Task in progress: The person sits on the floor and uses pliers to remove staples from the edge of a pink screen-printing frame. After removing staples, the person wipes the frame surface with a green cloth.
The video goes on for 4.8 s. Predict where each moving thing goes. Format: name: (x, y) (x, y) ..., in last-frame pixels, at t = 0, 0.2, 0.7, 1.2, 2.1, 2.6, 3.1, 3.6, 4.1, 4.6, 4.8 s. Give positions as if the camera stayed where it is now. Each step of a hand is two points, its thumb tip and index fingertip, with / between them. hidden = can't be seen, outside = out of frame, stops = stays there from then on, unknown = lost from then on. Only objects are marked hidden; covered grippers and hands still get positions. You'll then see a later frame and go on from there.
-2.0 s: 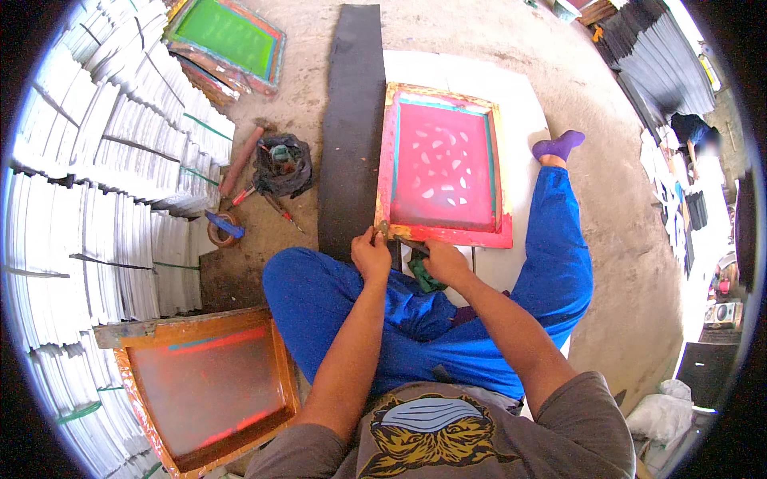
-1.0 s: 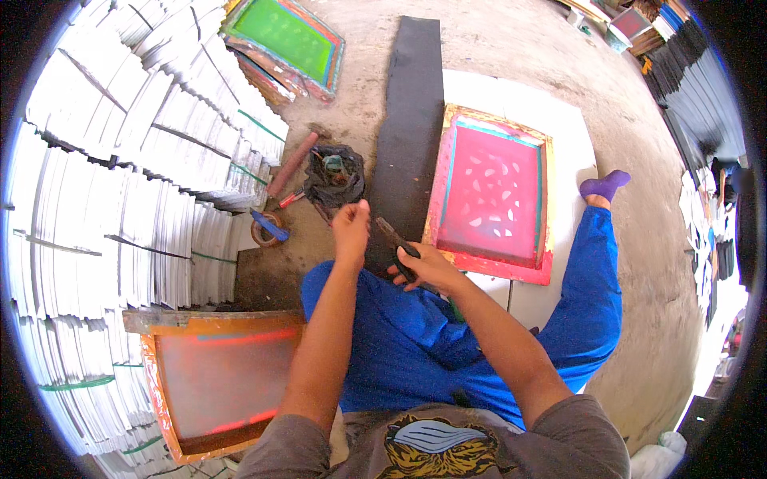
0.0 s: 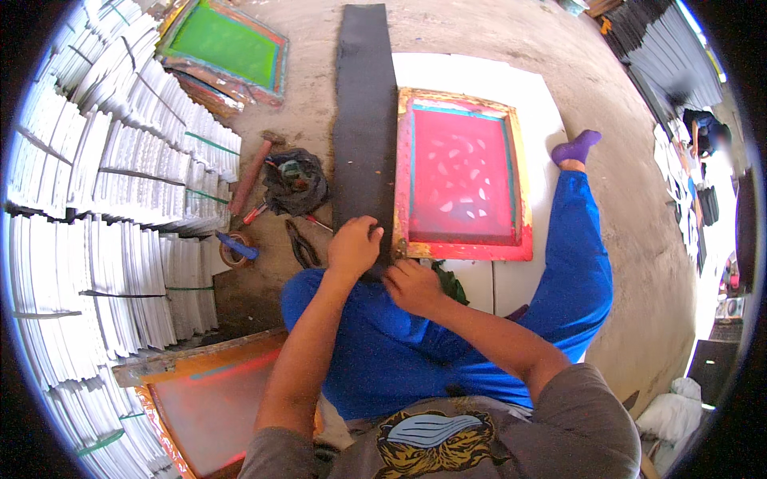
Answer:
green cloth: (449, 284) (442, 279) (473, 235) (442, 236) (482, 183) (410, 187) (503, 143) (479, 124) (452, 115) (445, 113) (443, 112)
left hand: (376, 230)/(371, 219) (398, 243)/(389, 230) (388, 246)/(385, 225) (385, 244)/(383, 222) (423, 190)/(403, 168) (394, 182)/(392, 176) (408, 204)/(386, 180) unknown
right hand: (385, 282)/(388, 270) (440, 297)/(437, 287) (474, 252)/(472, 244) (441, 256)/(438, 250) (485, 178)/(482, 177) (416, 192)/(415, 182) (479, 130)/(482, 123) (451, 124)/(449, 117) (426, 122)/(422, 115) (419, 123)/(416, 112) (422, 124)/(420, 120)

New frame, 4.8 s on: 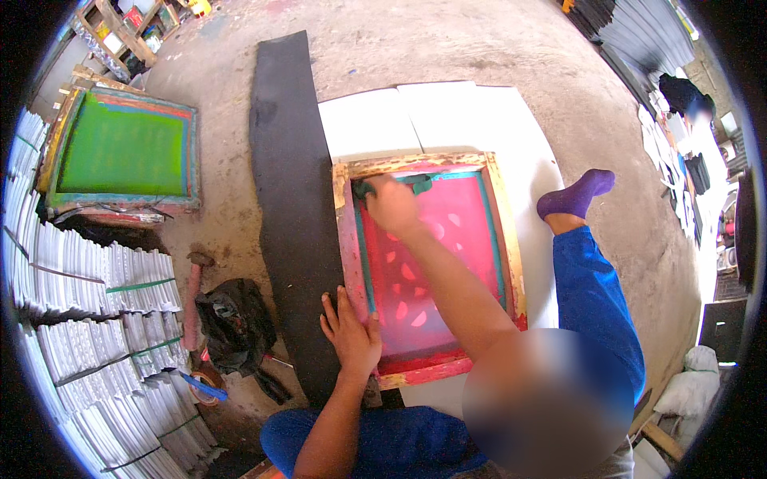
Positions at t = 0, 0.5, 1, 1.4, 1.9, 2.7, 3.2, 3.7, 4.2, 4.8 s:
green cloth: (395, 184) (369, 216) (413, 242) (429, 241) (470, 181) (483, 233) (455, 173) (453, 165) (485, 224) (468, 236)
right hand: (371, 200)/(368, 193) (374, 215)/(369, 210) (368, 233)/(366, 229) (379, 230)/(374, 221) (446, 207)/(454, 195) (474, 257)/(474, 255) (450, 195)/(460, 186) (466, 195)/(470, 189) (494, 248)/(499, 241) (484, 249)/(482, 236)

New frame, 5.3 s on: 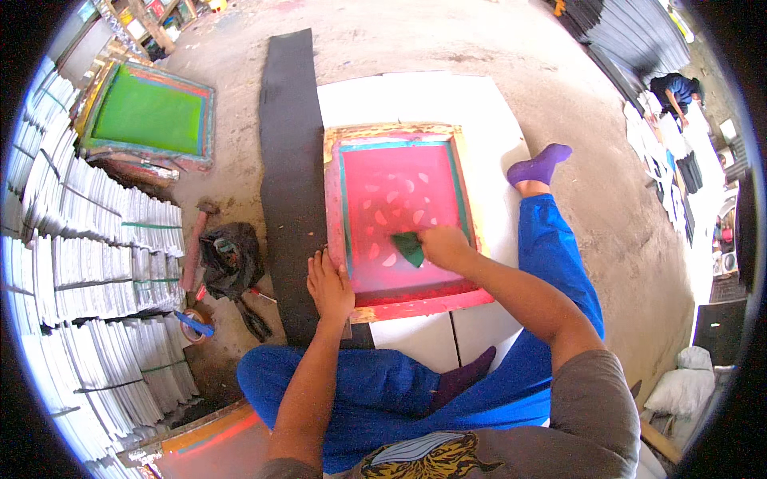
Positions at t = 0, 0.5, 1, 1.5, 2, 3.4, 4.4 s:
green cloth: (409, 247) (392, 209) (343, 211) (358, 187) (358, 220) (461, 249) (370, 200)
right hand: (432, 236)/(430, 232) (357, 224)/(354, 220) (359, 203)/(354, 196) (364, 183)/(361, 171) (358, 218)/(353, 215) (455, 236)/(457, 234) (371, 209)/(368, 206)

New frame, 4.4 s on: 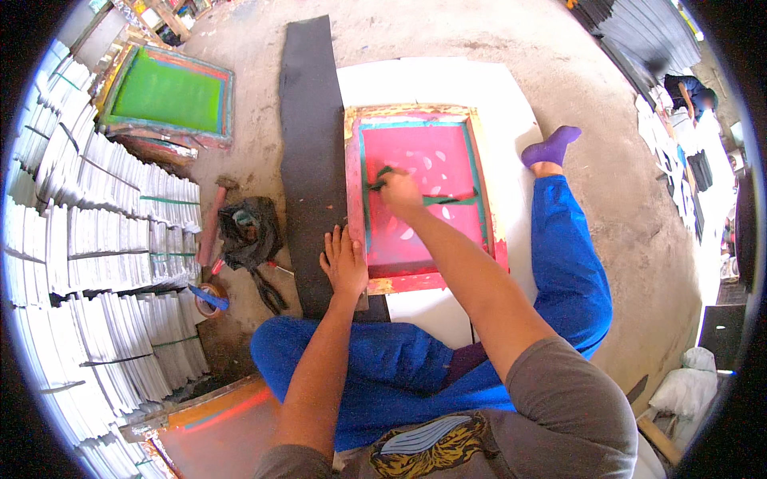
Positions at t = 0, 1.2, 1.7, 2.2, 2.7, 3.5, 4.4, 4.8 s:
green cloth: (386, 180) (392, 259) (385, 233) (373, 239) (421, 207) (434, 180) (451, 218) (449, 244)
right hand: (387, 188)/(384, 185) (386, 261)/(382, 256) (396, 236)/(392, 230) (376, 246)/(372, 238) (427, 206)/(418, 196) (439, 190)/(443, 186) (465, 222)/(466, 221) (463, 235)/(459, 231)

